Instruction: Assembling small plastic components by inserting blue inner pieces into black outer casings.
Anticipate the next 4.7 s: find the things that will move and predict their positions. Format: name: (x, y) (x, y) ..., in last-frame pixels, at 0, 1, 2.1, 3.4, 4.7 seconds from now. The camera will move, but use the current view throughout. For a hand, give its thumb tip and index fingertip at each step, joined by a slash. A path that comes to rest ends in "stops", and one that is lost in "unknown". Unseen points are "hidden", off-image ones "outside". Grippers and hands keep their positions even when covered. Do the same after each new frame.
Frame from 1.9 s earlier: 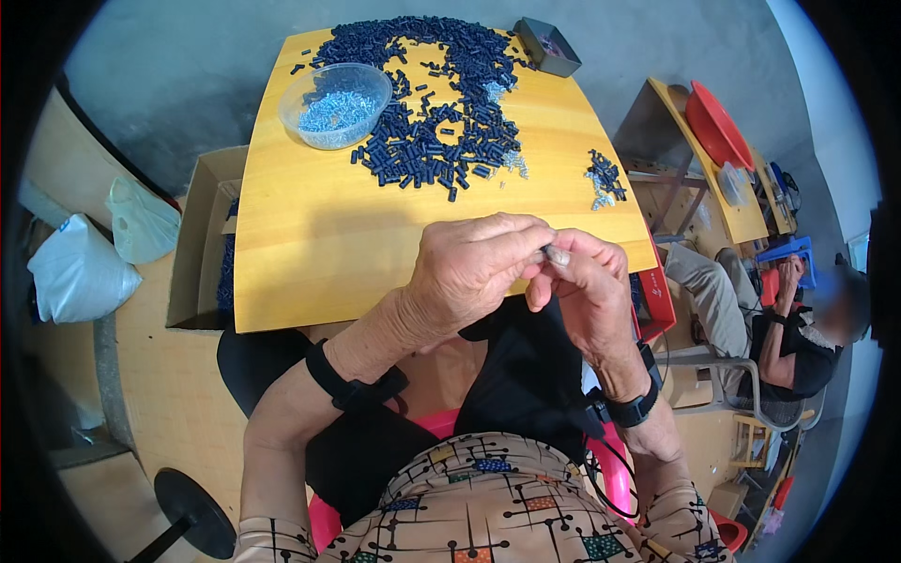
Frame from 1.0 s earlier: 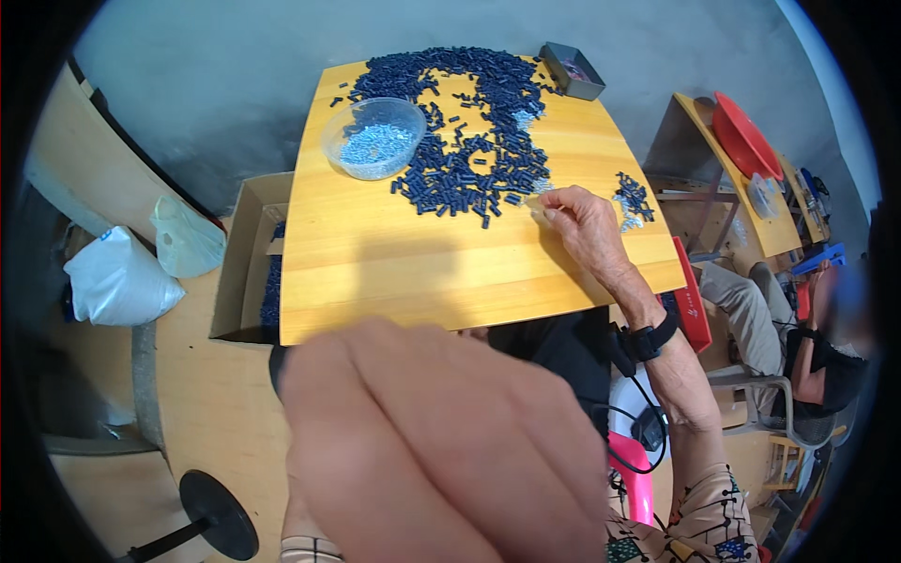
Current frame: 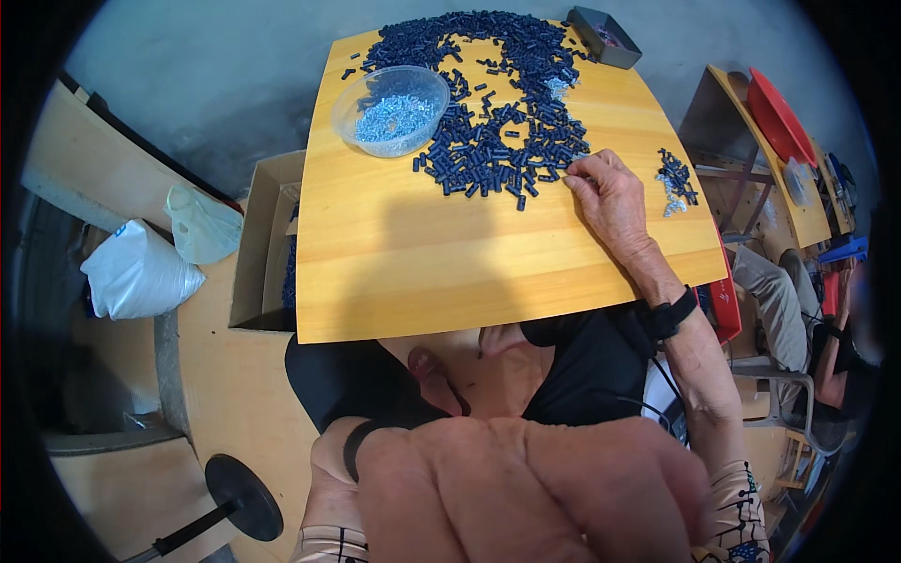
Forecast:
dark plastic outer casing: hidden hidden (405, 182) (474, 124) (495, 137)
right hand: (573, 179)/(579, 175) (550, 180)/(547, 163) (550, 170)/(547, 155) (549, 150)/(544, 141) (560, 140)/(557, 139)

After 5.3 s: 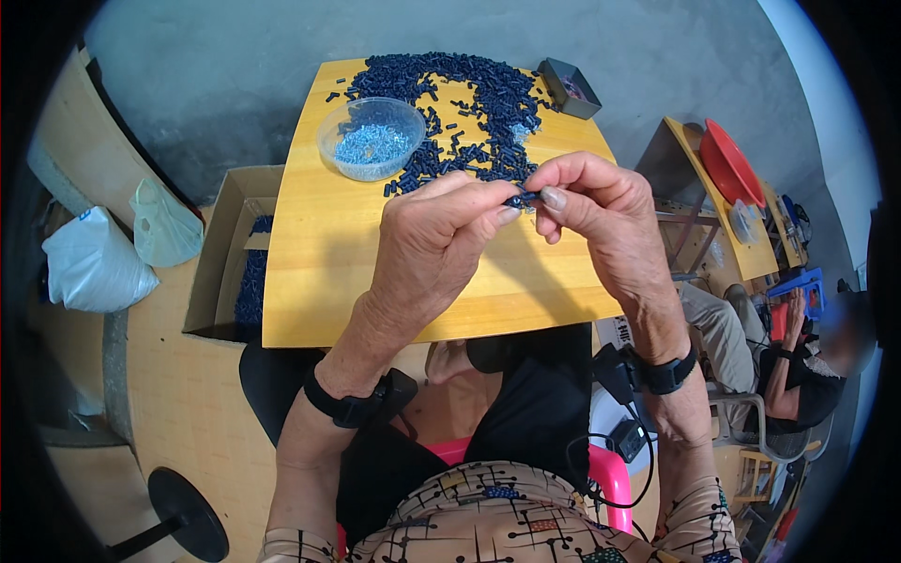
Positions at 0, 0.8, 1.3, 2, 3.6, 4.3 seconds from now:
dark plastic outer casing: (514, 201) (532, 226) (533, 233) (539, 247) (557, 258) (560, 248)
small dark blue insert piece: (532, 197) (553, 223) (552, 231) (552, 245) (571, 258) (570, 253)
left hand: (498, 212)/(506, 189) (516, 233)/(524, 216) (526, 243)/(519, 233) (525, 255)/(529, 241) (555, 271)/(556, 259) (540, 243)/(551, 245)
right hand: (544, 190)/(532, 182) (560, 219)/(549, 208) (559, 227)/(550, 219) (560, 244)/(550, 230) (572, 265)/(546, 224) (569, 260)/(573, 242)

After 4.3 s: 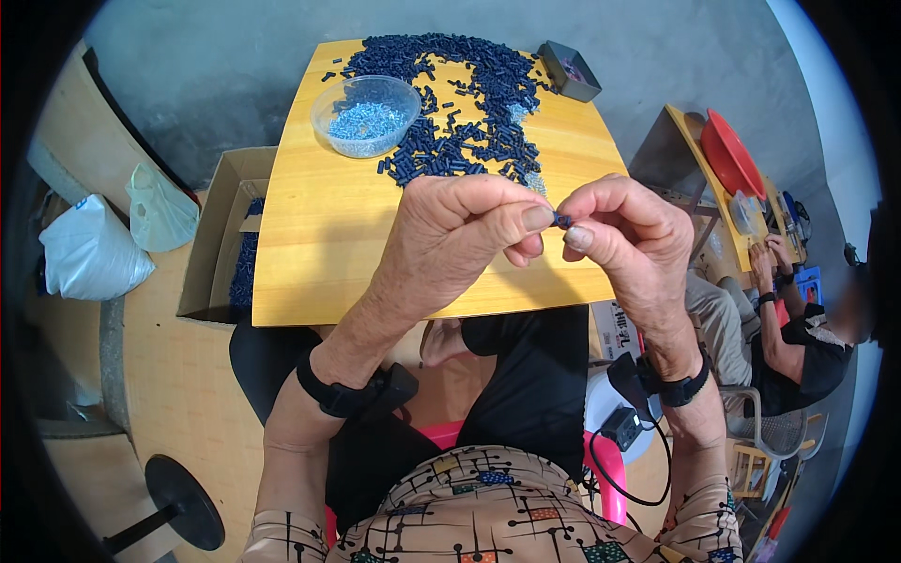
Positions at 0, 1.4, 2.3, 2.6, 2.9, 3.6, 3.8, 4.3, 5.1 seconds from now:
dark plastic outer casing: (556, 218) (567, 240) (546, 222) (551, 226) (574, 253) hidden hidden hidden hidden
small dark blue insert piece: (566, 224) (576, 251) (556, 240) (566, 247) (592, 277) hidden hidden hidden hidden
left hand: (535, 212)/(546, 216) (550, 227)/(557, 254) (537, 219)/(559, 226) (544, 226)/(569, 223) (570, 261)/(582, 268) (539, 244)/(552, 249) (528, 225)/(543, 236) (534, 252)/(548, 254) (518, 231)/(532, 235)
right hand: (565, 230)/(569, 213) (578, 263)/(544, 209) (544, 255)/(538, 193) (546, 298)/(514, 208) (578, 331)/(536, 262) (556, 242)/(521, 249) (548, 226)/(512, 229) (561, 249)/(519, 252) (533, 225)/(496, 234)

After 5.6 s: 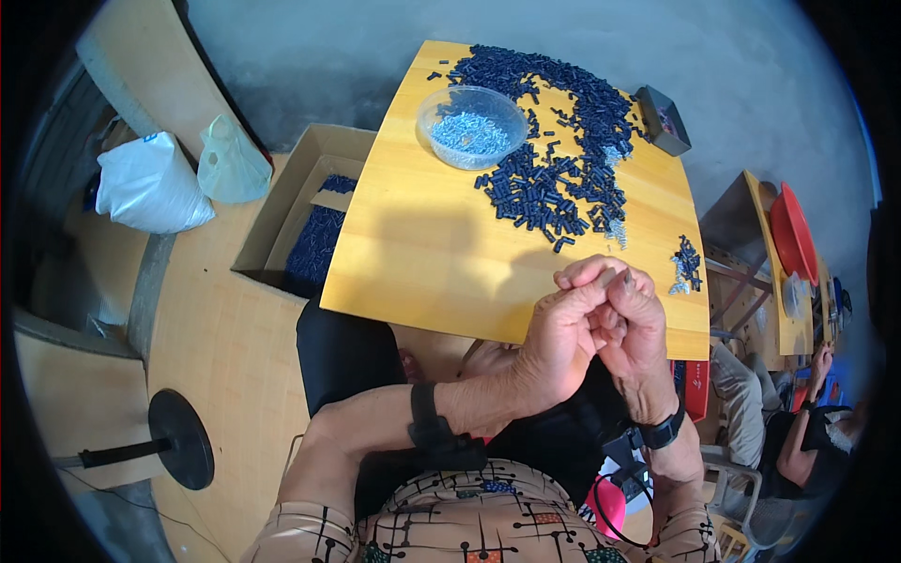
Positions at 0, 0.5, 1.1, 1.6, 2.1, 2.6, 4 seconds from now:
left hand: (599, 275)/(610, 285) (327, 160)/(350, 161) (267, 171)/(283, 162) (538, 238)/(550, 222) (543, 226)/(554, 211) (548, 231)/(560, 218) (566, 224)/(560, 224)
right hand: (626, 278)/(580, 279) (625, 271)/(616, 240) (619, 262)/(619, 241) (574, 262)/(580, 236) (576, 265)/(583, 238) (573, 266)/(580, 243) (614, 248)/(618, 249)

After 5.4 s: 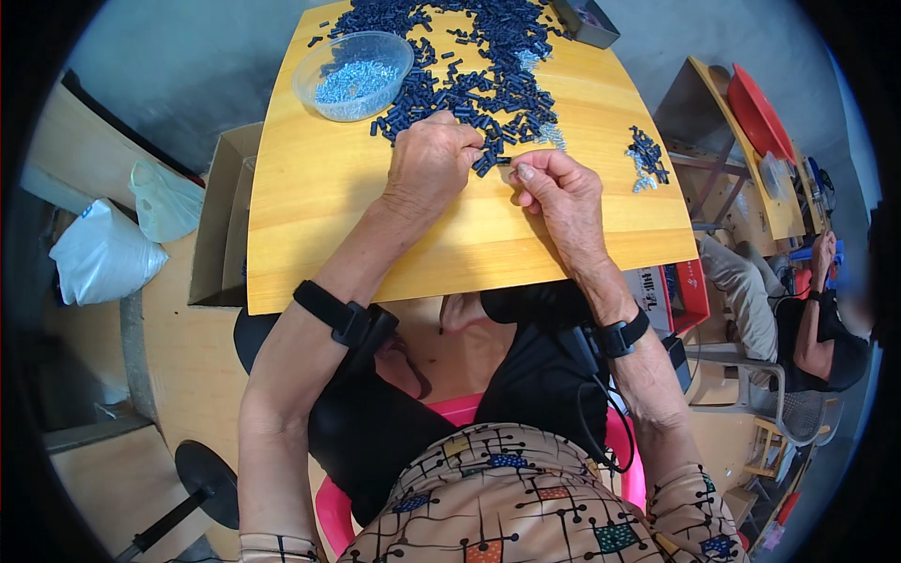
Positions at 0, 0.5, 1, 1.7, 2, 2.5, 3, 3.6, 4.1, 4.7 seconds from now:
dark plastic outer casing: hidden (476, 162) (507, 169) (561, 178) (558, 182) (558, 185) (558, 188) (556, 190) (565, 204) (571, 215)
small dark blue insert piece: (512, 169) (506, 168) (533, 168) (576, 181) (573, 185) (572, 192) (584, 191) (598, 192) (579, 199) (579, 212)
left hand: (475, 151)/(475, 141) (475, 168)/(477, 154) (502, 172)/(504, 164) (541, 182)/(550, 168) (537, 184)/(546, 173) (537, 186)/(549, 175) (537, 194)/(548, 178) (534, 193)/(547, 180) (543, 207)/(559, 192) (546, 215)/(563, 199)
right hand: (521, 169)/(513, 166) (514, 169)/(508, 170) (540, 166)/(532, 158) (581, 183)/(575, 167) (581, 187)/(572, 171) (575, 195)/(571, 176) (591, 194)/(581, 181) (609, 187)/(593, 180) (587, 194)/(569, 167) (585, 199)/(571, 170)

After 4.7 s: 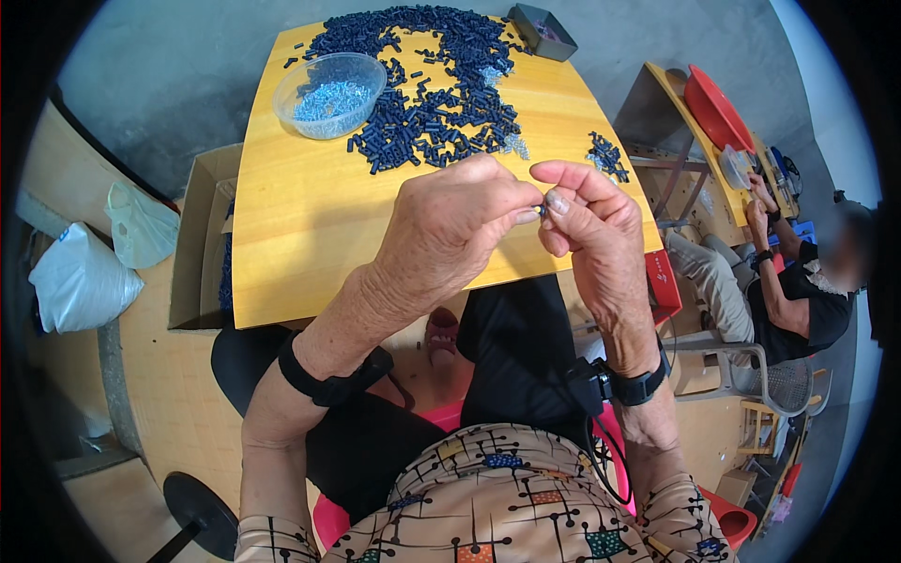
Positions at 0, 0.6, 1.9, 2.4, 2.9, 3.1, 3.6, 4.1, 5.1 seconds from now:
dark plastic outer casing: (539, 210) (538, 207) (522, 192) (532, 203) (530, 205) (532, 204) (536, 200) (536, 202) (483, 123)
small dark blue insert piece: (546, 207) (546, 204) (555, 196) (542, 203) (535, 199) (538, 199) (545, 198) (542, 199) (489, 124)
left hand: (517, 212)/(532, 195) (520, 212)/(532, 196) (502, 194)/(513, 182) (516, 209)/(525, 197) (517, 210)/(524, 197) (518, 207)/(524, 196) (514, 204)/(530, 189) (515, 205)/(530, 194) (465, 130)/(473, 114)
right hand: (551, 195)/(537, 171) (551, 195)/(551, 162) (569, 183)/(572, 148) (550, 194)/(553, 155) (541, 197)/(546, 153) (536, 195)/(544, 154) (555, 192)/(529, 167) (541, 192)/(517, 166) (494, 121)/(463, 101)

